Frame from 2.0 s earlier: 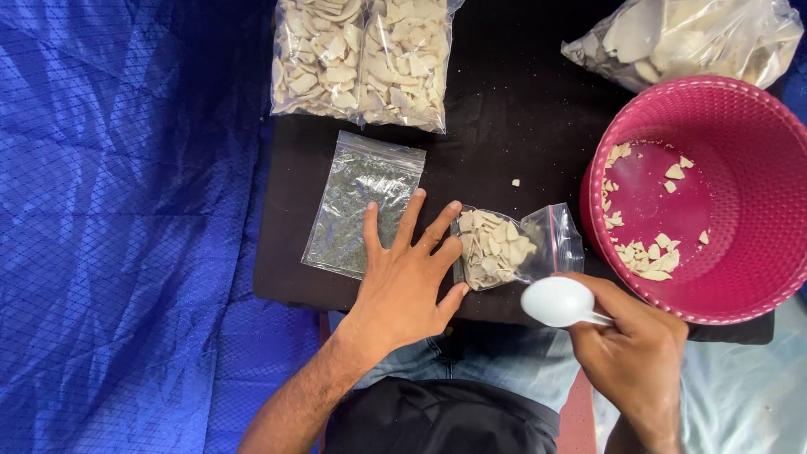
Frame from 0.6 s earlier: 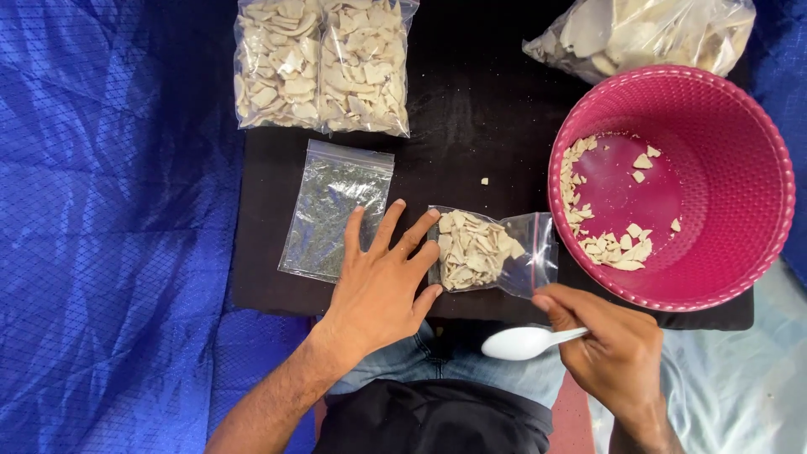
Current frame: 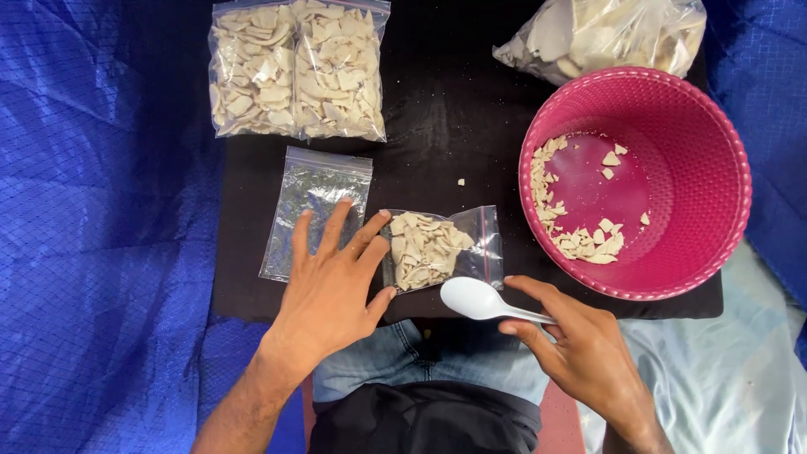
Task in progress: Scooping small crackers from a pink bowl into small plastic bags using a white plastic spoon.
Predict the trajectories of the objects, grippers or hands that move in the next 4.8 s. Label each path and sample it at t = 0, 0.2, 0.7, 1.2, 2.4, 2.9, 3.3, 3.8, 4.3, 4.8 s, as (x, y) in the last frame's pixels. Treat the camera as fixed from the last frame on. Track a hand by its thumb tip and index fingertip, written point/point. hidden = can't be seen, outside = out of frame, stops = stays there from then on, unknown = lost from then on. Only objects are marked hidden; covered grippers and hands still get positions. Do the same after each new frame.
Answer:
white plastic spoon: (484, 301) (507, 268) (525, 289) (507, 254) (493, 246) (481, 213) (497, 268) (478, 263) (619, 178) (581, 159)
small zip bag partly filled with crackers: (441, 248) (426, 262) (426, 262) (430, 265) (415, 273) (415, 273) (415, 273) (414, 262) (461, 255) (468, 237)
left hand: (391, 291)/(379, 252) (367, 291)/(362, 255) (470, 229)/(469, 201) (446, 267)/(445, 221) (464, 228)/(455, 235) (451, 197)/(459, 199) (428, 342)/(477, 217) (441, 304)/(452, 196) (438, 310)/(473, 211) (440, 296)/(448, 214)
right hand: (505, 331)/(511, 281) (548, 313)/(537, 273) (576, 319)/(564, 305) (545, 293)/(540, 271) (531, 287)/(525, 264) (513, 255)/(507, 237) (544, 309)/(537, 289) (532, 308)/(521, 285) (672, 196)/(674, 185) (633, 164)/(627, 161)

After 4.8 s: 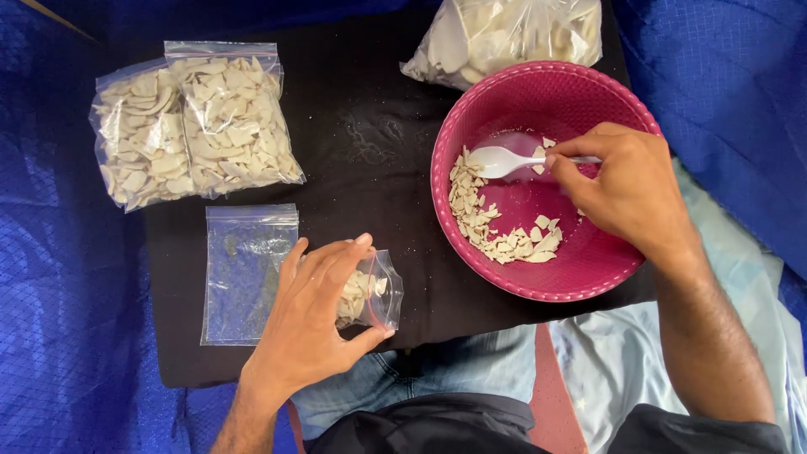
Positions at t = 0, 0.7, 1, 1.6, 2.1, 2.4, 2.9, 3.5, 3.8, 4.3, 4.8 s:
white plastic spoon: (507, 161) (398, 280) (497, 205) (511, 185) (516, 221) (461, 248) (508, 193) (451, 273) (544, 197) (529, 213) (449, 274)
small zip bag partly filled with crackers: (363, 290) (311, 304) (311, 304) (378, 283) (354, 290) (324, 308) (342, 298) (327, 308) (330, 305) (356, 292) (333, 311)
left hand: (387, 327)/(372, 248) (391, 322)/(347, 228) (395, 324)/(354, 232) (406, 321)/(378, 235) (405, 323)/(366, 231) (402, 325)/(359, 232) (402, 327)/(365, 237) (402, 327)/(360, 234) (402, 328)/(365, 238) stops
right hand: (556, 159)/(552, 156) (446, 294)/(449, 273) (560, 219)/(563, 209) (559, 185)/(556, 183) (585, 220)/(583, 216) (524, 260)/(527, 252) (560, 197)/(556, 195) (519, 280)/(525, 277) (602, 209)/(601, 206) (587, 218)/(583, 219) (511, 290)/(517, 285)

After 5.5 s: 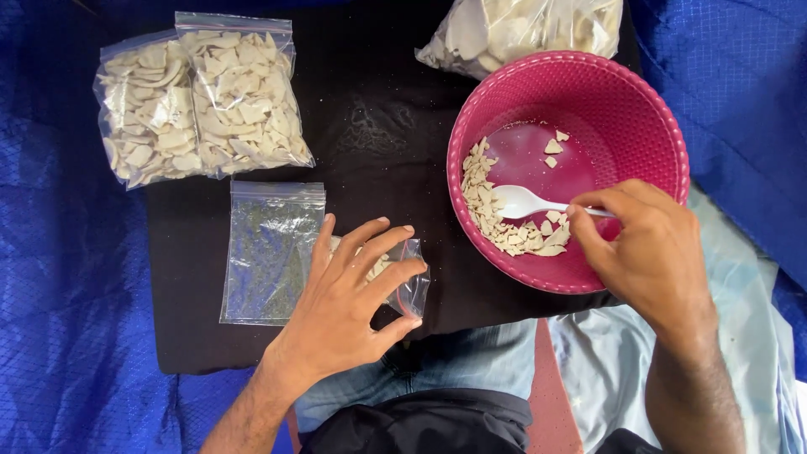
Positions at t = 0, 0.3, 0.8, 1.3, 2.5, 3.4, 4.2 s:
white plastic spoon: (527, 203) (549, 203) (491, 231) (519, 198) (528, 213) (508, 231) (535, 201)
small zip bag partly filled with crackers: (385, 271) (387, 277) (380, 277) (381, 271) (371, 271) (364, 271) (365, 269)
left hand: (417, 319)/(420, 272) (416, 315)/(407, 279) (413, 311)/(398, 268) (422, 311)/(405, 298) (415, 307)/(394, 315) (406, 303)/(383, 321) (391, 292)/(386, 321)
right hand: (579, 211)/(574, 208) (614, 209)/(612, 209) (550, 248)/(558, 246) (567, 204)/(567, 204) (573, 221)/(579, 219) (572, 251)/(580, 252) (594, 208)/(595, 209)

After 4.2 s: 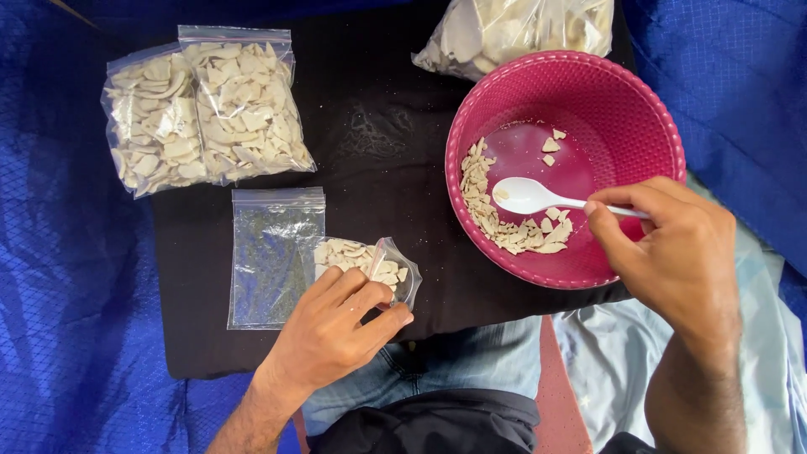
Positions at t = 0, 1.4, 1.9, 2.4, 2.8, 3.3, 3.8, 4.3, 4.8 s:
white plastic spoon: (535, 197) (539, 211) (551, 191) (518, 177) (540, 204) (473, 244) (629, 203) (621, 147) (635, 198)
left hand: (395, 289)/(390, 318) (382, 293)/(388, 320) (380, 296)/(380, 322) (399, 301)/(387, 321) (399, 300)/(392, 319) (402, 304)/(380, 318) (405, 315)/(381, 312) stops
right hand: (593, 202)/(594, 202) (609, 223)/(611, 220) (618, 205)/(617, 207) (569, 177)/(567, 175) (609, 205)/(606, 208) (533, 256)/(542, 251) (674, 199)/(682, 202) (675, 154)/(687, 155) (682, 195)/(700, 225)

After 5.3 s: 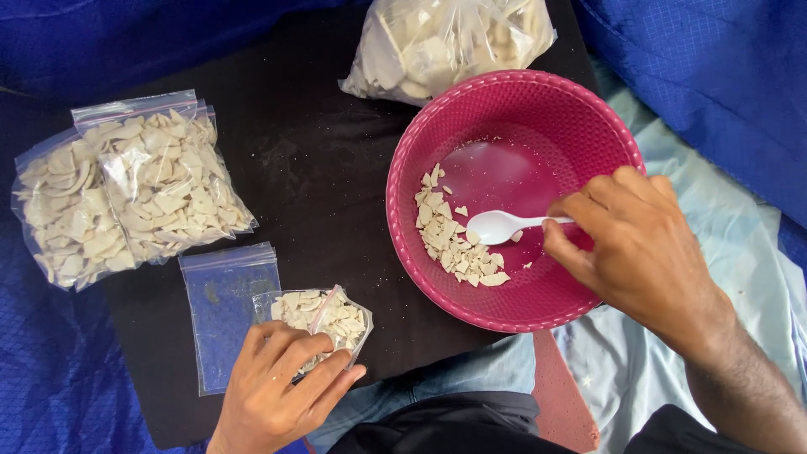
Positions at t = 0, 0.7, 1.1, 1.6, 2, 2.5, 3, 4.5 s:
white plastic spoon: (504, 226) (420, 302) (488, 208) (475, 224) (483, 225) (452, 244) (476, 210) (492, 234)
small zip bag partly filled with crackers: (320, 319) (301, 324) (296, 328) (302, 326) (302, 327) (299, 328) (304, 326) (310, 326)
left hand: (365, 362)/(344, 361) (341, 362)/(328, 367) (335, 368)/(316, 378) (338, 368)/(322, 371) (339, 368)/(324, 371) (336, 367)/(320, 376) (339, 366)/(326, 371) (347, 367)/(333, 373)
right hand: (551, 218)/(563, 223) (482, 300)/(492, 301) (550, 210)/(555, 214) (534, 223)/(531, 226) (551, 221)/(546, 226) (515, 251)/(525, 250) (530, 209)/(530, 209) (548, 239)/(548, 243)

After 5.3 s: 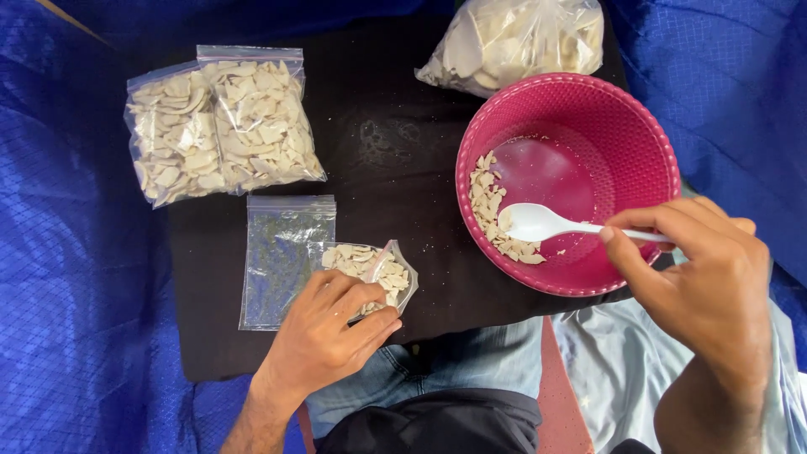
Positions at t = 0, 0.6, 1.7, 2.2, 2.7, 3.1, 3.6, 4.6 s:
white plastic spoon: (543, 223) (553, 196) (530, 200) (523, 196) (523, 198) (485, 242) (609, 204) (537, 241)
right hand: (610, 226)/(614, 234) (611, 209)/(614, 207) (584, 206)/(584, 208) (577, 204)/(575, 207) (585, 204)/(576, 209) (549, 247)/(556, 250) (662, 214)/(666, 214) (606, 242)/(613, 245)

